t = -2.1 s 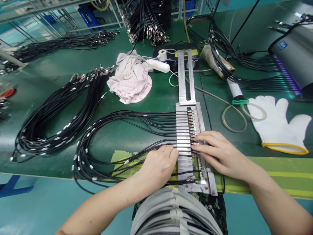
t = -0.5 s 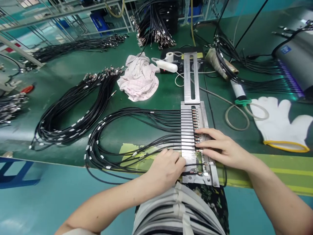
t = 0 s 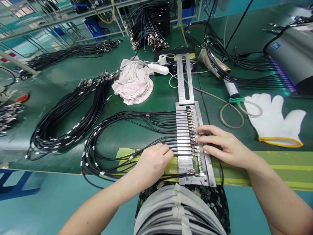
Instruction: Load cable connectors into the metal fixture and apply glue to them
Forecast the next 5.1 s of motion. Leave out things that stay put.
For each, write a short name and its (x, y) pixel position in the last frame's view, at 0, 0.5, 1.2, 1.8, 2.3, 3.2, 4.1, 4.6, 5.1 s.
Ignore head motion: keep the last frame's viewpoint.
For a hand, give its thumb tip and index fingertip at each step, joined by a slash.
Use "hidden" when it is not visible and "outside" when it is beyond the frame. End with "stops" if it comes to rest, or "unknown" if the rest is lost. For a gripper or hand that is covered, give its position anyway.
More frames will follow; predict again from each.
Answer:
left hand: (166, 153)/(166, 161) (168, 156)/(170, 163) (173, 159)/(180, 153) (173, 176)/(169, 173) (170, 160)/(172, 164) (178, 166)/(182, 160) (170, 176)/(168, 179) (177, 164)/(176, 168) (176, 166)/(180, 170)
right hand: (205, 146)/(196, 142) (202, 148)/(193, 145) (194, 160)/(187, 156) (198, 160)/(188, 154) (206, 148)/(197, 143) (197, 165)/(189, 159) (204, 158)/(197, 155) (207, 155)/(201, 154) (207, 155)/(201, 156)

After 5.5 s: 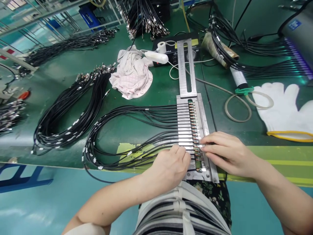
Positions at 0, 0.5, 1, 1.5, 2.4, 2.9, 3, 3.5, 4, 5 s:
left hand: (180, 161)/(183, 164) (184, 163)/(184, 166) (186, 161)/(185, 163) (175, 167)/(183, 158) (171, 166)/(176, 162) (172, 166)/(175, 165) (171, 164)/(173, 164) (168, 163)/(170, 167) (175, 164)/(175, 169) (174, 171)/(184, 165)
right hand: (209, 153)/(202, 152) (207, 154)/(201, 153) (202, 163)/(192, 159) (196, 166)/(191, 162) (219, 154)/(210, 151) (219, 155)/(210, 153) (219, 156)/(210, 153) (219, 156)/(211, 153) (217, 158)/(208, 154) (201, 170)/(192, 165)

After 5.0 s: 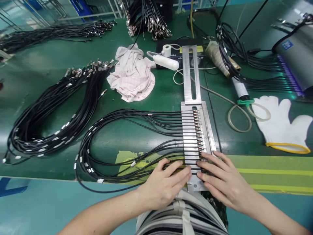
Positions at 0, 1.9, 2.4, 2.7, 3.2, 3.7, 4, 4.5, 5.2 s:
glue syringe with white label and green clip: (240, 87) (252, 92) (269, 108) (285, 124) outside outside outside outside outside
tape-wrapped cardboard tube: (222, 59) (226, 60) (239, 90) (229, 142) (199, 151) (223, 97) (219, 91) (216, 90) (214, 89)
left hand: (181, 183)/(190, 176) (238, 71)/(235, 71) (255, 115)/(265, 108) (271, 173)/(285, 148) (237, 175)/(249, 157) (237, 117)/(238, 118) (228, 112)/(230, 113) (223, 107)/(228, 107) (183, 123)/(198, 115)
right hand: (208, 182)/(199, 177) (251, 96)/(249, 96) unknown

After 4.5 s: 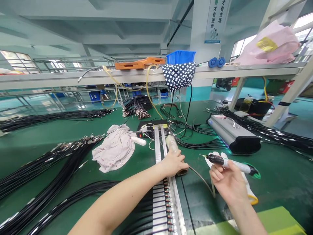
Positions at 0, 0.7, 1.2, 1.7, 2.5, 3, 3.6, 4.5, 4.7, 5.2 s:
glue syringe with white label and green clip: (233, 165) (257, 177) outside (228, 189) (196, 150) (192, 157) (187, 165) stops
left hand: (181, 167)/(186, 166) (149, 189)/(162, 178) (113, 231)/(122, 208) (126, 220)/(134, 205) (140, 188)/(147, 186) (153, 194)/(156, 182) stops
right hand: (227, 159)/(224, 164) (245, 167)/(245, 175) (306, 198)/(292, 211) (222, 186)/(215, 180) (189, 148)/(187, 148) unknown

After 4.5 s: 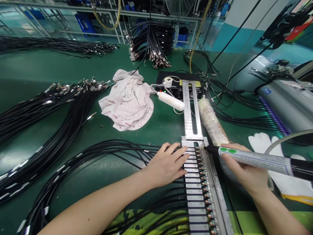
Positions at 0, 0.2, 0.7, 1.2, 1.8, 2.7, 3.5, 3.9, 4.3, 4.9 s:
glue syringe with white label and green clip: (259, 161) (261, 160) (259, 160) (258, 160) (257, 161) (257, 161) (258, 161) (264, 165) (259, 163) (260, 163)

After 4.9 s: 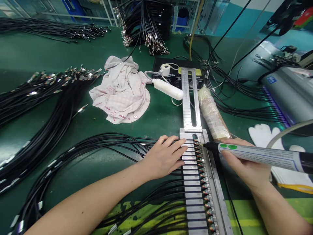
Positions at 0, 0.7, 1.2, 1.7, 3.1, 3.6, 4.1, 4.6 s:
glue syringe with white label and green clip: (263, 155) (263, 155) (269, 155) (294, 167) (268, 163) (268, 164) (273, 170) (270, 169)
right hand: (221, 149)/(222, 142) (221, 150)/(222, 143) (227, 147)/(228, 142) (241, 155)/(239, 151) (227, 153)/(228, 149) (228, 154)/(228, 148) (230, 158)/(230, 153) (229, 157)/(229, 153)

